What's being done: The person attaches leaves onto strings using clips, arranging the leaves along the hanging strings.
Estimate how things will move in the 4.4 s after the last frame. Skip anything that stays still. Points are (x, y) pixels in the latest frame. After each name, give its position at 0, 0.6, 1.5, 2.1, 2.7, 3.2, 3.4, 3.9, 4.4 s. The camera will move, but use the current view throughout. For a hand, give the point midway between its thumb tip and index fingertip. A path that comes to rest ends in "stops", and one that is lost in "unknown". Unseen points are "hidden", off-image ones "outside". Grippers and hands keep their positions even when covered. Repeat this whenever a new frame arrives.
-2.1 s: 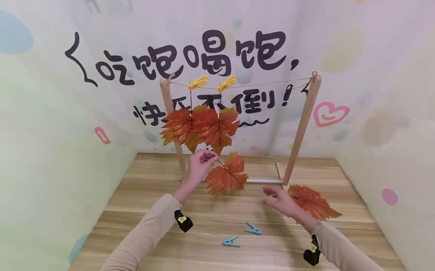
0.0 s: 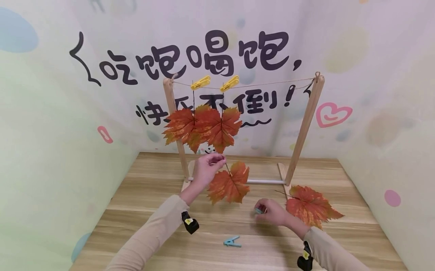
red-orange maple leaf: (230, 183) (237, 184) (249, 159) (253, 142) (254, 133) stops
light blue clothespin: (258, 211) (271, 179) (273, 137) (277, 119) (276, 103) (272, 85) (268, 81) (263, 77) (260, 78)
left hand: (225, 159) (233, 152) (249, 131) (253, 110) (255, 97) stops
right hand: (254, 213) (265, 182) (270, 141) (274, 122) (274, 100) (275, 81) (272, 75) (268, 71) (265, 73)

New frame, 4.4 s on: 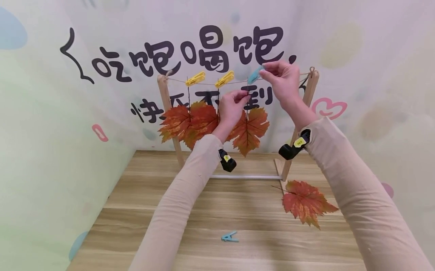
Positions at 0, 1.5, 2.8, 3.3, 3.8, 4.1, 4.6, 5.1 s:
left hand: (248, 94) (242, 98) (227, 152) (223, 177) (226, 194) (226, 197) (223, 201) (229, 212)
right hand: (260, 69) (266, 74) (272, 153) (281, 175) (284, 186) (281, 188) stops

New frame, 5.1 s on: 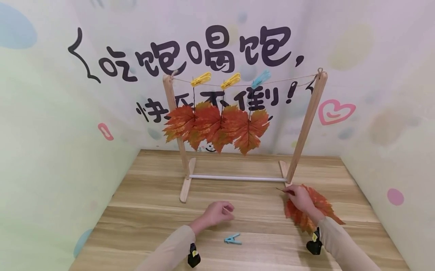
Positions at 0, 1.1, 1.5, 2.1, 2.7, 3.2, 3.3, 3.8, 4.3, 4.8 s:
red-orange maple leaf: (312, 206) (306, 207) (304, 205) (299, 199) (298, 187) (295, 174) (294, 172) (297, 164) (291, 157) (288, 144)
light blue clothespin: (232, 239) (236, 235) (236, 226) (245, 188) (258, 150) (270, 104) (272, 98) (280, 80) (284, 70) (283, 66)
left hand: (233, 214) (237, 237) (237, 230) (245, 190) (258, 150) (270, 104) (271, 98) (281, 79) (282, 66) (280, 62)
right hand: (284, 192) (281, 189) (281, 187) (281, 173) (285, 155) (287, 140) (287, 138) (291, 131) (289, 123) (287, 112)

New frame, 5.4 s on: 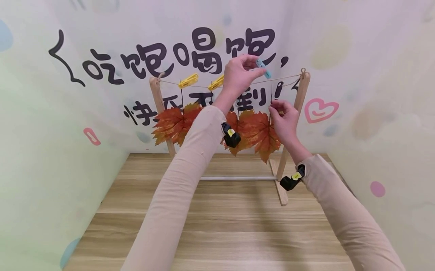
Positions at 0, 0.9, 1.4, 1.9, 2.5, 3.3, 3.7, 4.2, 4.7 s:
left hand: (262, 65) (264, 68) (265, 67) (262, 68) (264, 70) (265, 67) (261, 63) (248, 84) (222, 122)
right hand: (269, 104) (269, 103) (270, 103) (270, 100) (270, 97) (269, 99) (274, 100) (277, 112) (277, 130)

